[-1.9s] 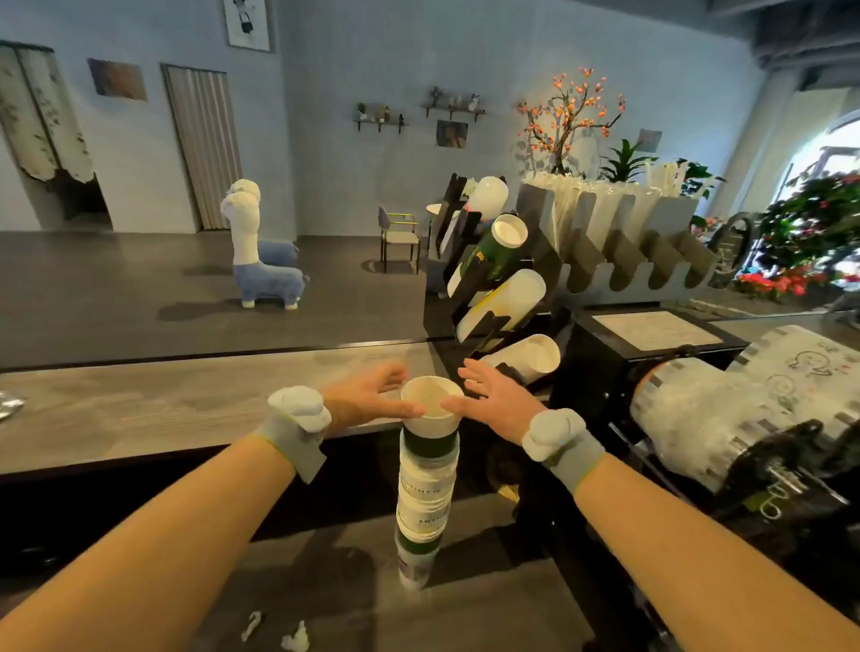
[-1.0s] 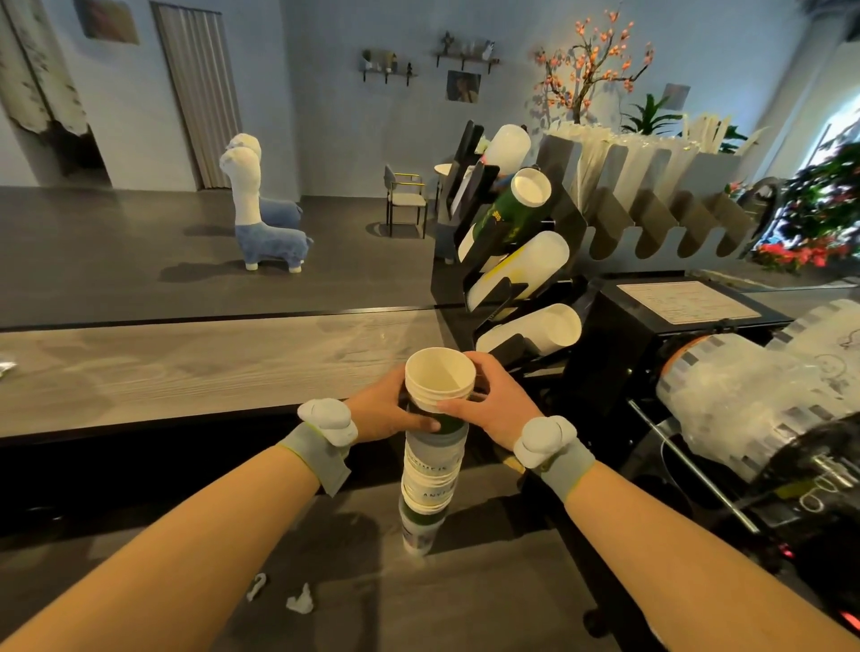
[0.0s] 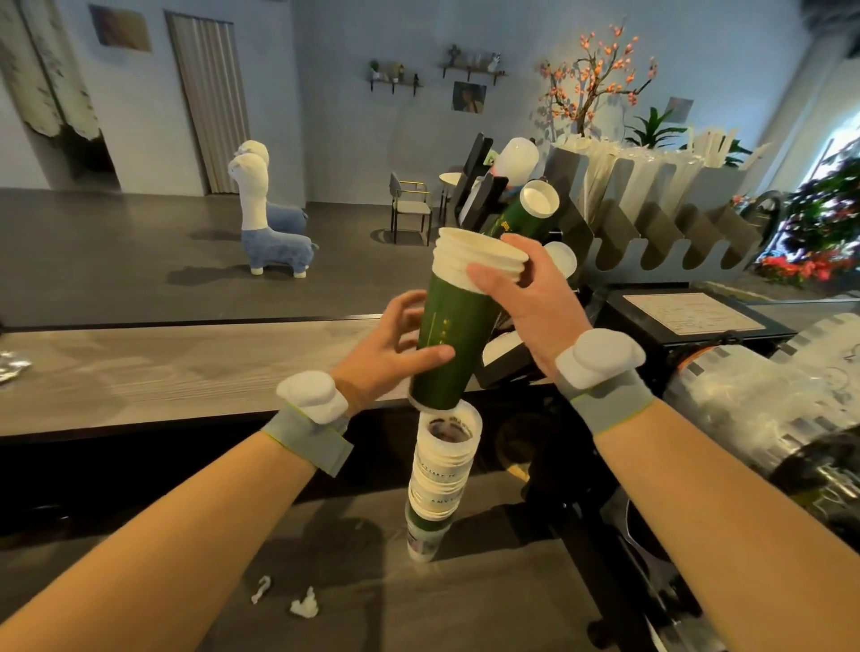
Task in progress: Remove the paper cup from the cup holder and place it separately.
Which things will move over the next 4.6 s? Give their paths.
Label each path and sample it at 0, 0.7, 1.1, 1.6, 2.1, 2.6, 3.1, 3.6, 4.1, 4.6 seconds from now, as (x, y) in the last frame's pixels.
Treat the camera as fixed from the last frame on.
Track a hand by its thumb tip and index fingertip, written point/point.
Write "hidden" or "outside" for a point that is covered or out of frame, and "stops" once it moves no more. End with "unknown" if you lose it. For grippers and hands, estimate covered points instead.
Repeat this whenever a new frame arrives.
stack of green paper cups: (458, 320) (295, 451) (242, 472) (254, 517) (299, 503) (301, 511) stops
clear plastic cup with colorful print: (446, 440) (446, 440) (446, 440) (446, 440) (446, 440) (446, 440) (446, 440) (442, 439) (447, 417) (428, 360)
left hand: (458, 358)/(436, 302) (316, 426)/(318, 388) (258, 491)/(265, 426) (280, 536)/(261, 466) (302, 528)/(294, 470) (310, 487)/(287, 437) (415, 437)/(404, 393) (445, 449)/(439, 401) (445, 418)/(444, 376) (424, 368)/(415, 313)
right hand: (470, 269)/(496, 238) (300, 350)/(328, 355) (258, 359)/(289, 364) (247, 518)/(280, 469) (316, 484)/(326, 476) (315, 469)/(334, 452) (427, 397)/(450, 357) (429, 453)/(452, 405) (439, 423)/(459, 380) (429, 349)/(451, 309)

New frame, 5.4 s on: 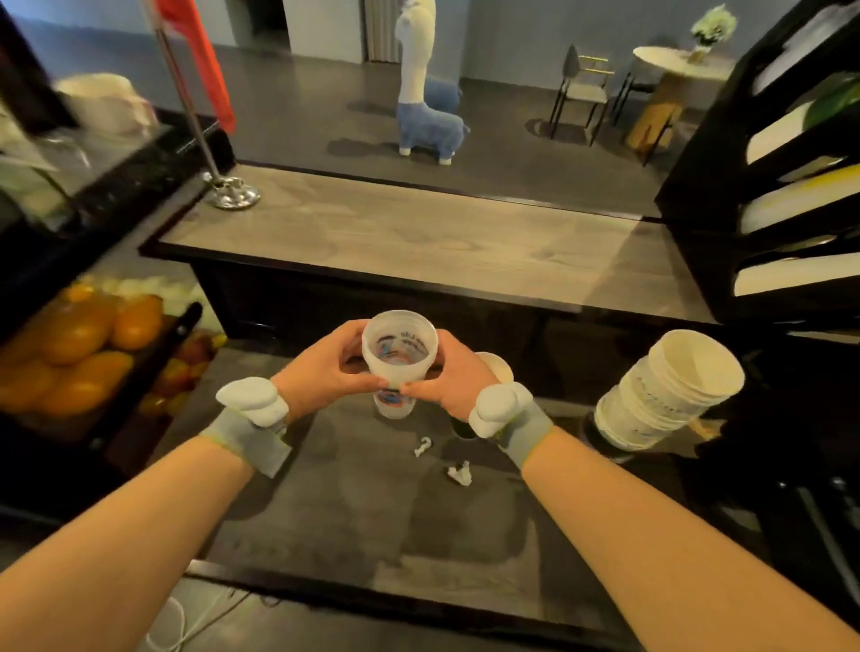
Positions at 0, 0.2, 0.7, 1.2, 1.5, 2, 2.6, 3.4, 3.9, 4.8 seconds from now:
clear plastic cup with colorful print: (398, 363) (370, 372) (372, 386) (376, 400) stops
stack of white paper cups: (683, 379) (683, 379) (683, 379) (683, 379) (683, 379) (683, 379) (679, 387) (709, 343) (706, 254) (443, 387)
tall frosted plastic cup with yellow print: hidden hidden hidden hidden hidden hidden (660, 421) (690, 387) (657, 317) (426, 459)
left hand: (390, 388)/(386, 330) (366, 399)/(360, 347) (364, 411)/(360, 369) (370, 427)/(363, 383) (362, 433)/(341, 390) (560, 425)/(553, 384) (676, 412)/(648, 350) (698, 354)/(688, 287) (719, 294)/(708, 171) (462, 426)/(434, 366)
right hand: (395, 391)/(411, 340) (370, 402)/(383, 359) (370, 413)/(394, 377) (378, 430)/(395, 397) (407, 457)/(422, 430) (556, 486)/(574, 468) (680, 416)/(724, 374) (710, 352)/(745, 319) (714, 245)/(735, 206) (443, 356)/(446, 352)

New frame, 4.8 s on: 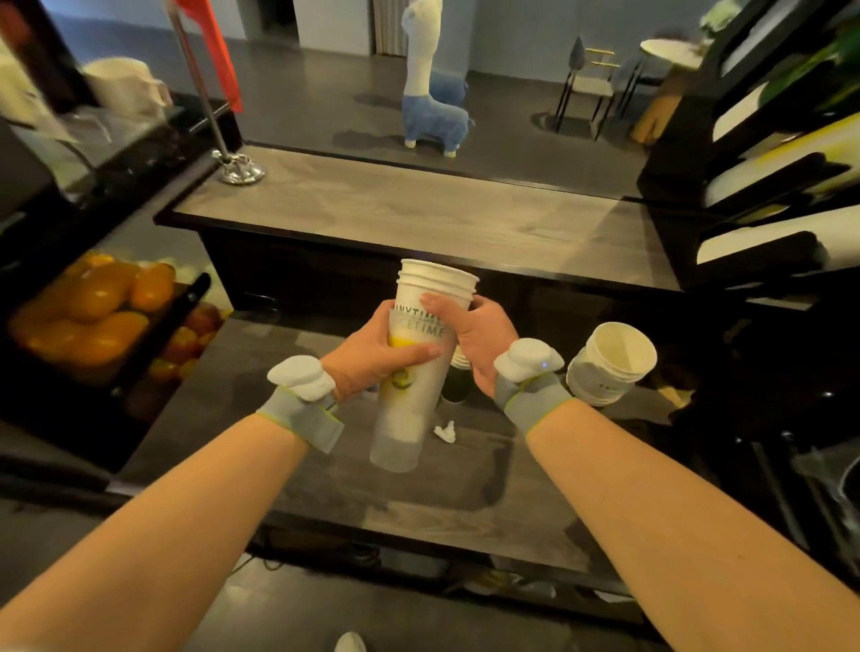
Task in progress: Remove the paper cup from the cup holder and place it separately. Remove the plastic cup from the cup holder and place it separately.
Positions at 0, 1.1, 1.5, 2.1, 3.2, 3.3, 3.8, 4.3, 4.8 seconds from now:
stack of white paper cups: (426, 329) (475, 422) (491, 422) (487, 433) stops
tall frosted plastic cup with yellow print: (408, 390) (345, 409) (354, 409) (374, 397) stops
stack of white paper cups: (611, 362) (611, 362) (611, 362) (611, 362) (611, 361) (611, 359) (621, 345) stops
left hand: (440, 360)/(420, 314) (356, 433)/(336, 380) (367, 435)/(340, 382) (384, 358)/(361, 336) (609, 370)/(601, 332) (610, 367)/(602, 327) (628, 351)/(616, 310) (635, 349)/(622, 300) (629, 352)/(621, 302)
right hand: (426, 299)/(430, 300) (462, 445)/(493, 396) (475, 449)/(509, 403) (497, 457)/(528, 416) (616, 382)/(644, 351) (615, 379)/(644, 349) (627, 361)/(658, 332) (627, 357)/(665, 320) (623, 357)/(657, 318)

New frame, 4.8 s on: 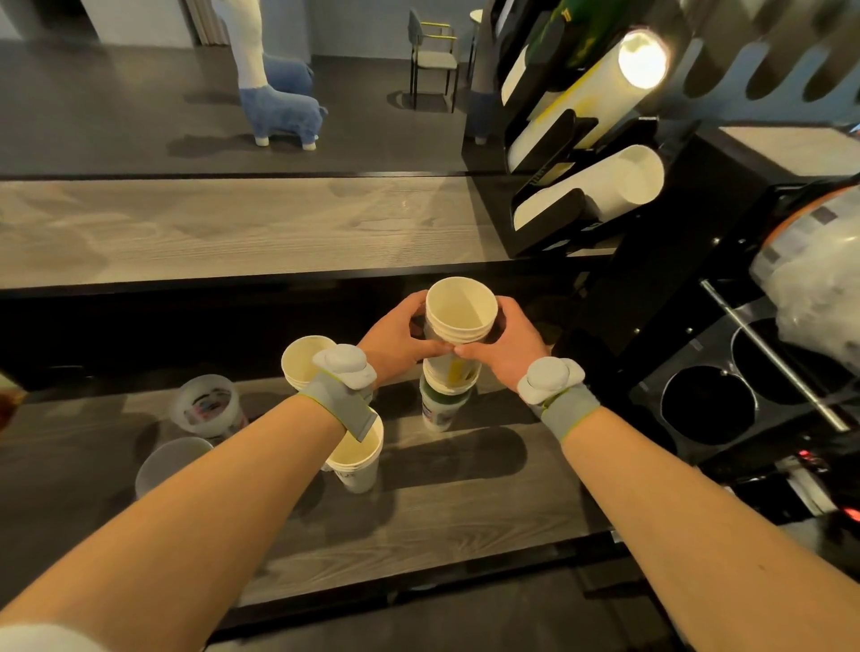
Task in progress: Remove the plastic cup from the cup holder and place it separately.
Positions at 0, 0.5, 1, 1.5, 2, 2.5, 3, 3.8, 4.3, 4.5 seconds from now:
stack of white paper cups: (457, 327) (461, 329) (462, 326) (460, 262) (358, 309) (316, 378) (336, 389) (350, 431) stops
left hand: (457, 341)/(442, 289) (453, 352)/(444, 291) (461, 346)/(442, 284) (454, 262)/(439, 208) (356, 283)/(359, 243) (319, 353)/(309, 300) (338, 372)/(324, 315) (348, 457)/(351, 397) (419, 371)/(415, 326) (442, 377)/(432, 332)
right hand: (455, 347)/(481, 297) (456, 347)/(486, 301) (456, 338)/(490, 291) (465, 248)/(498, 211) (352, 244)/(378, 226) (287, 306)/(315, 292) (308, 325)/(339, 302) (345, 455)/(366, 400) (453, 384)/(494, 330) (445, 393)/(473, 346)

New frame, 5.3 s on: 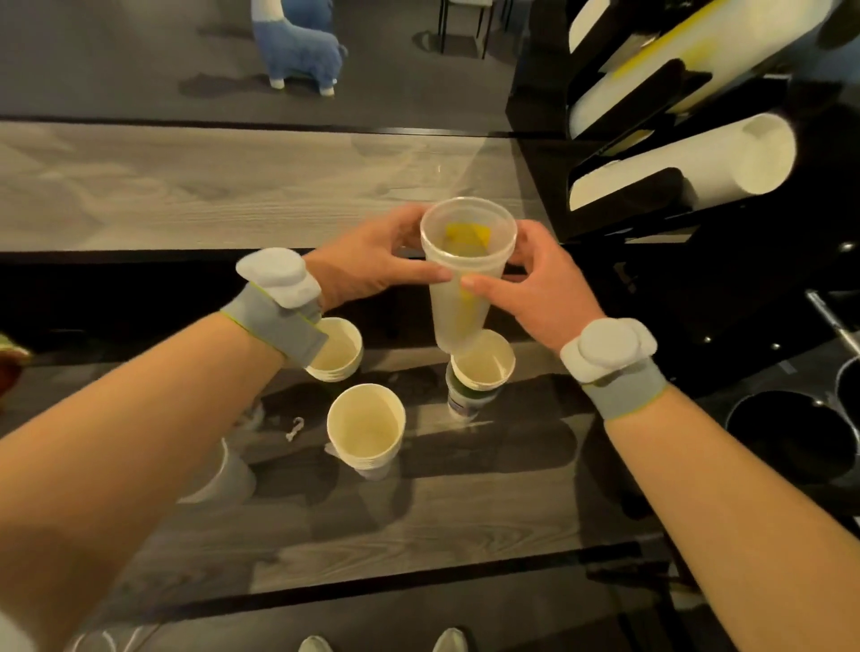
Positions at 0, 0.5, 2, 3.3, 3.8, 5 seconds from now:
tall frosted plastic cup with yellow print: (464, 273) (295, 281) (165, 474) (162, 456) stops
stack of green paper cups: (478, 370) (478, 370) (478, 370) (478, 359) (481, 340) (490, 339)
clear plastic cup with colorful print: (465, 403) (465, 403) (465, 403) (463, 397) (455, 393) (449, 393)
left hand: (462, 275)/(457, 224) (285, 270)/(291, 215) (160, 508)/(158, 415) (468, 383)/(458, 345) (471, 377)/(469, 324) (460, 374)/(463, 325)
right hand: (462, 279)/(488, 228) (289, 270)/(321, 217) (178, 504)/(202, 414) (477, 385)/(504, 335) (467, 366)/(504, 322) (483, 362)/(527, 309)

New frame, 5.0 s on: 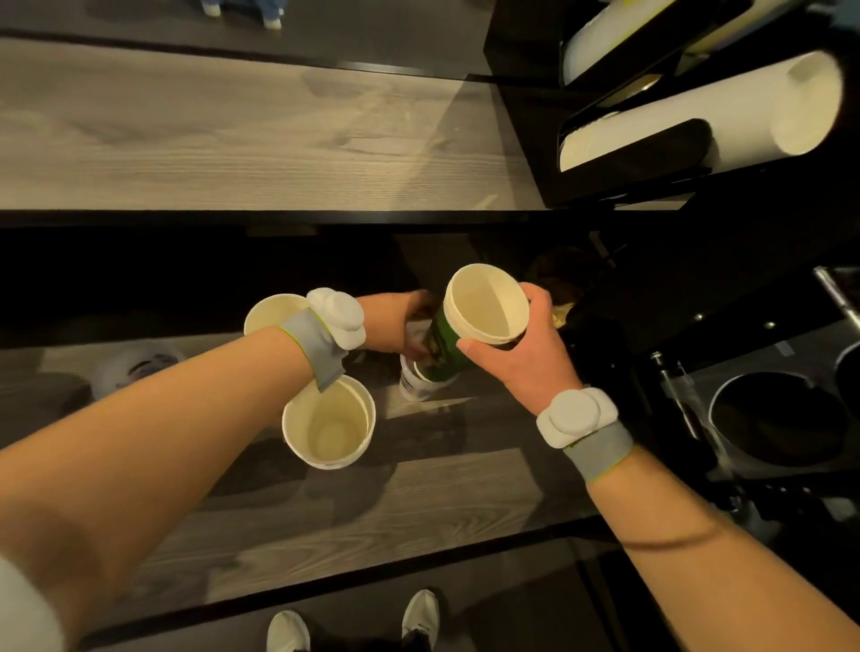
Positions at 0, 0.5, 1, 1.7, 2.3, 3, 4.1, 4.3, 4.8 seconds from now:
stack of green paper cups: (470, 320) (335, 251) (38, 304) (197, 280) (261, 332) (258, 316) stops
clear plastic cup with colorful print: (422, 378) (407, 370) (407, 370) (407, 370) (414, 366) (422, 360) (163, 253) outside (56, 362)
left hand: (434, 357)/(437, 301) (331, 282)/(345, 192) (88, 314)/(97, 215) (239, 305)/(242, 220) (277, 346)/(280, 278) (409, 363)/(409, 330) (159, 297)/(191, 187) outside/(48, 219) (76, 392)/(85, 302)
right hand: (462, 345)/(510, 285) (350, 278)/(394, 182) (90, 308)/(133, 206) (241, 302)/(272, 219) (298, 356)/(304, 302) (417, 383)/(446, 333) (181, 304)/(214, 203) (37, 337)/(72, 231) (67, 394)/(102, 310)

